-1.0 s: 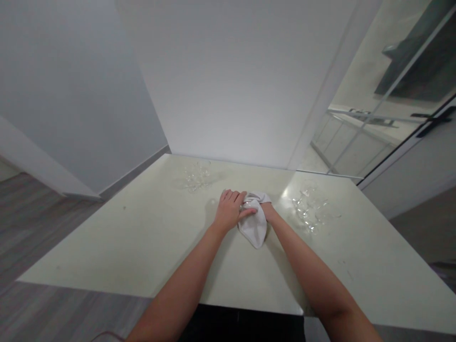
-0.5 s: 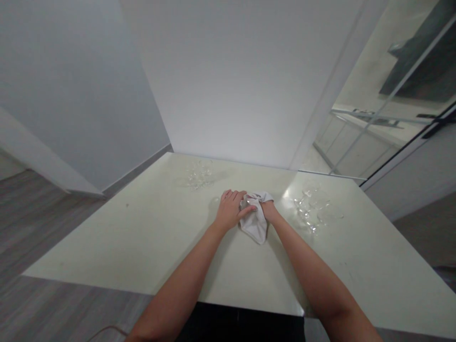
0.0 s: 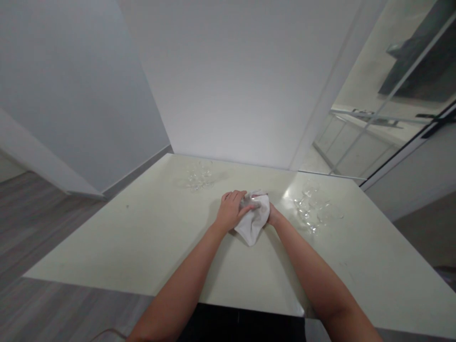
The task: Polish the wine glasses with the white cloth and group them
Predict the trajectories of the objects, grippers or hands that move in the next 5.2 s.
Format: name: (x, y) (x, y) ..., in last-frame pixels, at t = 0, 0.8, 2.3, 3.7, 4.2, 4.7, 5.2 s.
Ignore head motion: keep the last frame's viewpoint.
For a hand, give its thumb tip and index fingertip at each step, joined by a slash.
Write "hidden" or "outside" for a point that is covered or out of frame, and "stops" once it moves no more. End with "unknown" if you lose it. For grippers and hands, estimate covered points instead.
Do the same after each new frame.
white cloth: (253, 219) (256, 214) (257, 221) hidden (252, 219) (256, 228) (255, 200)
clear wine glass: (247, 203) (249, 208) (250, 206) (248, 200) (243, 199) (247, 203) (236, 196)
left hand: (253, 207)/(248, 194) (254, 214)/(245, 208) (254, 214)/(252, 200) (242, 195)/(247, 190) (240, 194)/(243, 188) (248, 207)/(248, 195) (234, 190)/(225, 185)
right hand: (253, 196)/(249, 201) (245, 211)/(245, 211) (246, 204)/(246, 207) unknown

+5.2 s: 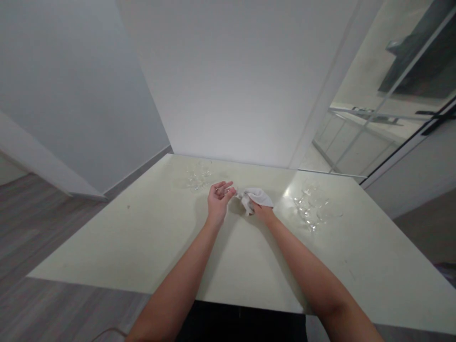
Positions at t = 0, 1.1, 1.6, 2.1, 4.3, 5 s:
white cloth: (254, 199) (250, 207) (247, 207) hidden (232, 202) (262, 199)
clear wine glass: (236, 196) (242, 204) (240, 203) (302, 212) (292, 197) (292, 197)
left hand: (234, 190)/(224, 185) (256, 214)/(250, 192) (255, 211)/(242, 190) (318, 228)/(310, 205) (267, 198)/(265, 183) (254, 203)/(252, 197)

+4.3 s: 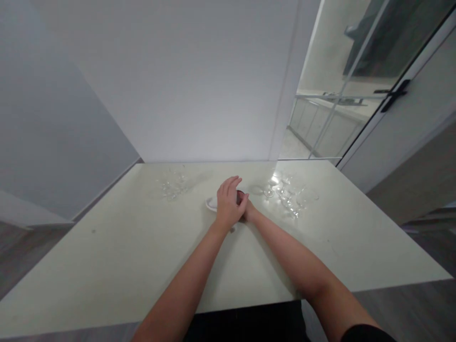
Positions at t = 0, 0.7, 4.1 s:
white cloth: (214, 204) (243, 196) (248, 196)
clear wine glass: (168, 188) (168, 188) (231, 198)
left hand: (247, 195)/(242, 180) (233, 202)/(231, 197) (233, 199)/(229, 195)
right hand: (237, 192)/(231, 190) (247, 186)/(238, 188) (239, 188)/(243, 188)

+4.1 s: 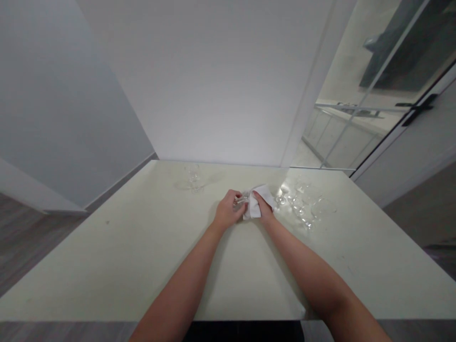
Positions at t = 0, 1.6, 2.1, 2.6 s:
white cloth: (259, 201) hidden (246, 203) (244, 208)
left hand: (245, 203)/(240, 198) (236, 200)/(233, 201) (231, 193)/(229, 195) (226, 191)/(225, 192)

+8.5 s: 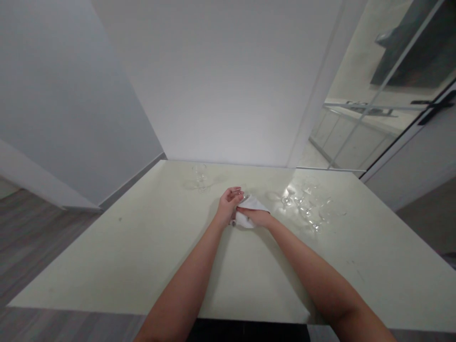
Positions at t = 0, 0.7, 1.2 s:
clear wine glass: (242, 200) (243, 199) (231, 194)
left hand: (242, 195)/(240, 189) (239, 193)/(245, 191) (222, 185)/(223, 185)

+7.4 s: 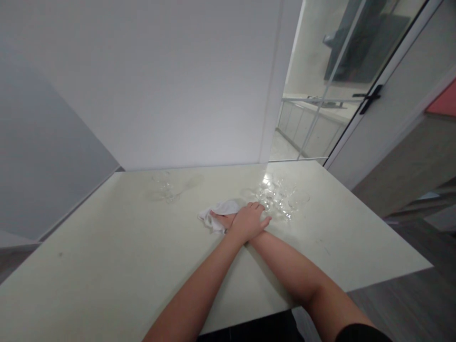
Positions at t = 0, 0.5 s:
left hand: (270, 219)/(266, 211) (218, 197)/(219, 198)

